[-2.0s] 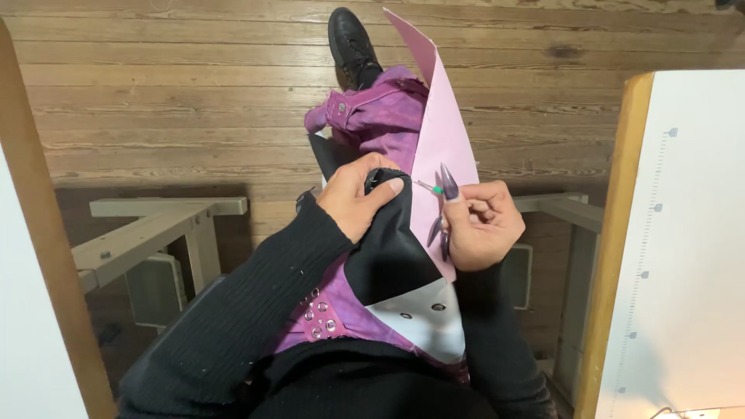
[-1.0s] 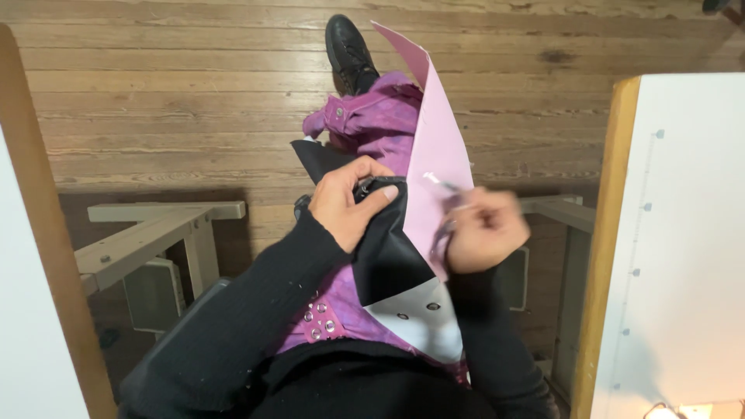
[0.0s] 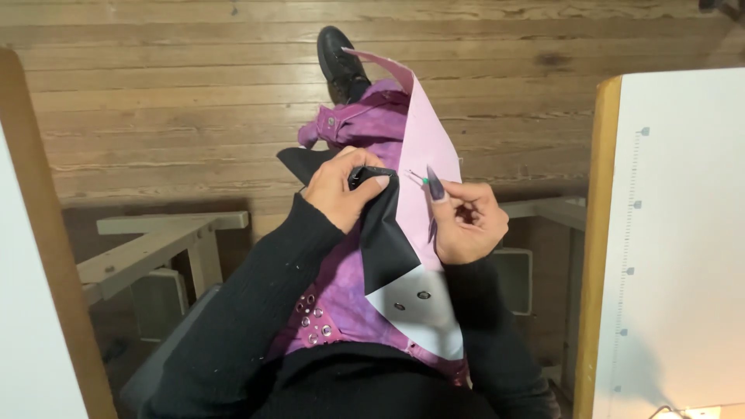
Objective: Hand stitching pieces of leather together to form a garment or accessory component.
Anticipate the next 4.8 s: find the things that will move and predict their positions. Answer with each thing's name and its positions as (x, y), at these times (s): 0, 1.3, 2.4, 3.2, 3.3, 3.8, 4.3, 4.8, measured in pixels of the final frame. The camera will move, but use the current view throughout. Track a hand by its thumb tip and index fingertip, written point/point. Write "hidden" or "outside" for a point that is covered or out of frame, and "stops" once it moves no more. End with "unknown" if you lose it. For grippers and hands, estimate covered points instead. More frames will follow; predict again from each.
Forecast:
pink, black and white leather piece: (404, 219) (403, 222) (406, 220) (421, 207) (418, 214) (410, 218) (406, 222) (402, 221)
green-handled seam ripper: (426, 182) (427, 188) (434, 176) (463, 169) (461, 176) (432, 189) (419, 194) (417, 194)
left hand: (387, 182)/(382, 176) (385, 183)/(382, 179) (382, 188)/(377, 179) (415, 169)/(409, 166) (409, 175)/(404, 170) (400, 176)/(396, 172) (391, 180)/(380, 176) (386, 178)/(382, 177)
right hand: (434, 186)/(446, 182) (438, 190)/(446, 185) (448, 179)/(457, 172) (473, 174)/(477, 171) (467, 177)/(474, 177) (438, 187)/(442, 191) (422, 196)/(426, 194) (423, 194)/(425, 192)

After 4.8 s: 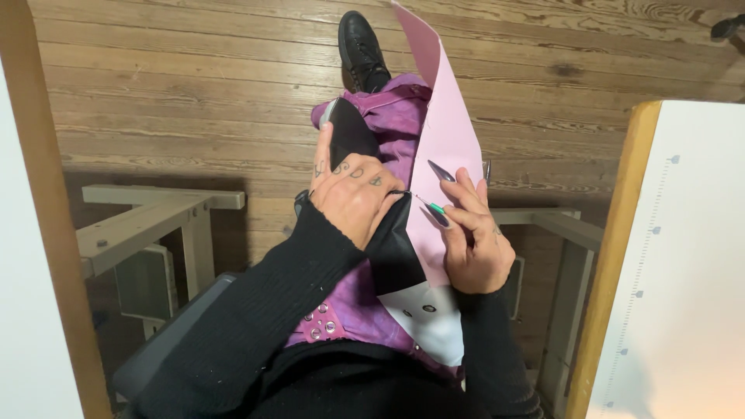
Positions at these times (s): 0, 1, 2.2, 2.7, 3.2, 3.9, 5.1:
pink, black and white leather piece: (414, 233) (409, 240) (418, 241) (433, 236) (433, 245) (431, 247) (428, 250)
green-handled seam ripper: (434, 208) (430, 204) (455, 197) (467, 197) (455, 221) (442, 217) (447, 216)
left hand: (404, 188)/(398, 185) (393, 202)/(390, 199) (412, 198)/(409, 190) (439, 213)/(422, 194) (433, 215)/(420, 207) (429, 212)/(420, 213) (422, 214)/(408, 229)
right hand: (441, 209)/(442, 207) (436, 202)/(440, 201) (461, 190)/(459, 193) (472, 196)/(476, 204) (462, 222)/(464, 217) (447, 222)/(452, 216) (450, 218)/(452, 213)

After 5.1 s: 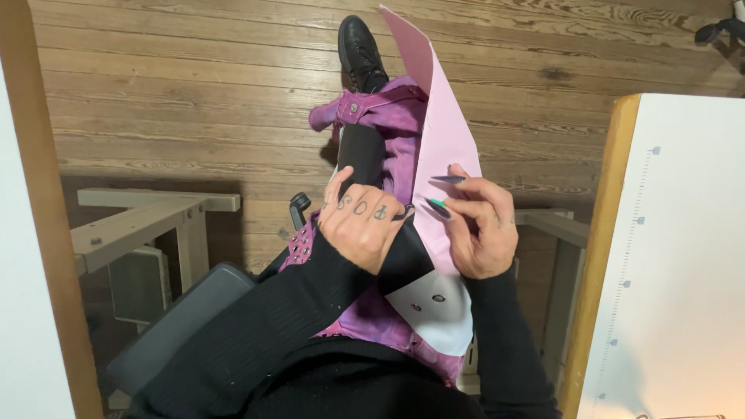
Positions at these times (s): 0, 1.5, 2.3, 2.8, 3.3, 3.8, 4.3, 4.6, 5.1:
pink, black and white leather piece: (419, 235) (420, 235) (423, 222) (422, 226) (423, 227) (416, 224) stops
green-handled seam ripper: (438, 203) (434, 194) (444, 195) (443, 207) (441, 204) (438, 198) (433, 200) (434, 200) (418, 188)
left hand: (413, 197)/(400, 213) (403, 205)/(401, 205) (413, 202)/(405, 187) (412, 195)/(408, 188) (404, 192)/(404, 192) (391, 188)/(388, 192) (393, 186)/(390, 189) stops
right hand: (441, 204)/(443, 200) (439, 193)/(446, 192) (450, 195)/(458, 190) (449, 206)/(457, 201) (447, 203)/(452, 199) (446, 198)/(450, 192) (440, 200)/(444, 196) (441, 201)/(446, 196) (425, 190)/(430, 186)

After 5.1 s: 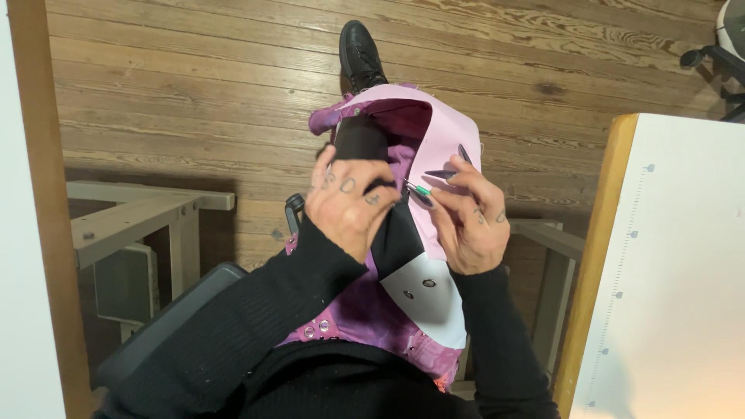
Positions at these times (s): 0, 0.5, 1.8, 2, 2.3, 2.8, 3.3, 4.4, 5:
pink, black and white leather piece: (417, 223) (443, 220) (420, 197) (421, 192) (419, 201) (419, 215) (419, 211) (408, 213) (406, 215)
green-handled seam ripper: (421, 192) (498, 180) (391, 308) (402, 323) (497, 168) (444, 187) (440, 182) (430, 188) (421, 189)
left hand: (401, 192)/(394, 197) (434, 193)/(423, 176) (415, 157)/(397, 150) (420, 155)/(409, 151) (414, 167)/(409, 151) (407, 182)/(404, 172) (406, 180)/(403, 172) (394, 189)/(392, 177) (392, 189)/(391, 181)
right hand: (428, 194)/(433, 190) (515, 181)/(507, 179) (398, 303)/(410, 305) (405, 326)/(417, 323) (520, 176)/(523, 167) (458, 196)/(464, 198) (455, 194)/(460, 189) (440, 185)/(443, 184) (434, 187)/(437, 186)

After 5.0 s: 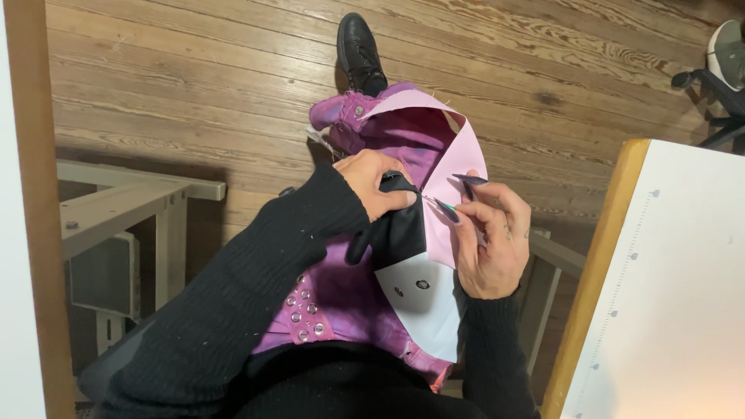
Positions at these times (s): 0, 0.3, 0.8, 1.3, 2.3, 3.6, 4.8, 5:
pink, black and white leather piece: (423, 230) (423, 230) (421, 227) (419, 230) (417, 231) (443, 220) (439, 236) (439, 234)
green-handled seam ripper: (443, 206) (445, 205) (431, 197) (450, 199) (431, 205) (499, 201) (468, 226) (469, 227)
left hand: (408, 202)/(407, 193) (408, 202)/(406, 195) (402, 198)/(397, 188) (398, 210)/(391, 195) (399, 206)/(397, 193) (430, 193)/(436, 173) (432, 219)/(429, 208) (430, 216)/(429, 208)
right hand: (457, 206)/(460, 205) (459, 205)/(462, 202) (437, 199)/(443, 200) (459, 192)/(461, 195) (436, 203)/(443, 200) (514, 209)/(512, 211) (475, 226)/(483, 222) (469, 229)/(484, 227)

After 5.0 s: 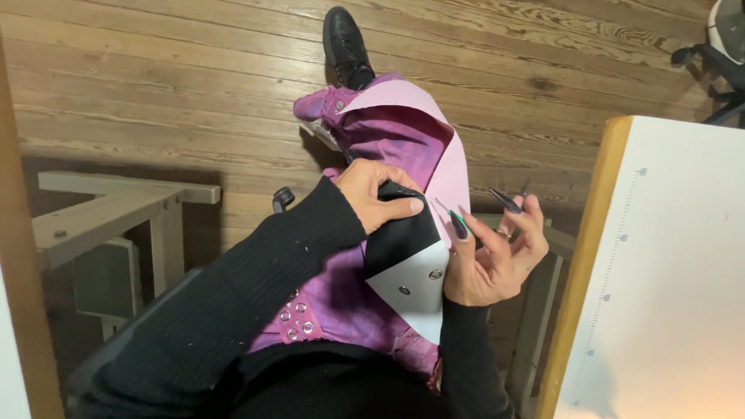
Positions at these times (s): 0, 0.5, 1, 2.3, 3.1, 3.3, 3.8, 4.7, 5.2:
pink, black and white leather piece: (428, 226) (423, 225) (415, 225) (414, 228) (409, 226) (409, 225) (438, 208) (436, 220) (426, 224)
green-handled seam ripper: (455, 216) (438, 216) (440, 214) (429, 215) (419, 221) (417, 207) (473, 194) (488, 222) (442, 155)
left hand: (418, 208)/(417, 200) (417, 206)/(414, 200) (395, 210)/(392, 200) (400, 212)/(399, 206) (393, 213)/(392, 208) (395, 212)/(393, 206) (441, 203)/(424, 181) (431, 212)/(428, 197) (418, 215)/(410, 203)
right hand: (455, 219)/(471, 216) (444, 218)/(455, 219) (449, 217)/(457, 211) (433, 222)/(444, 219) (423, 227)/(430, 227) (421, 216)/(428, 210) (483, 200)/(490, 201) (506, 225)/(510, 217) (459, 153)/(455, 151)

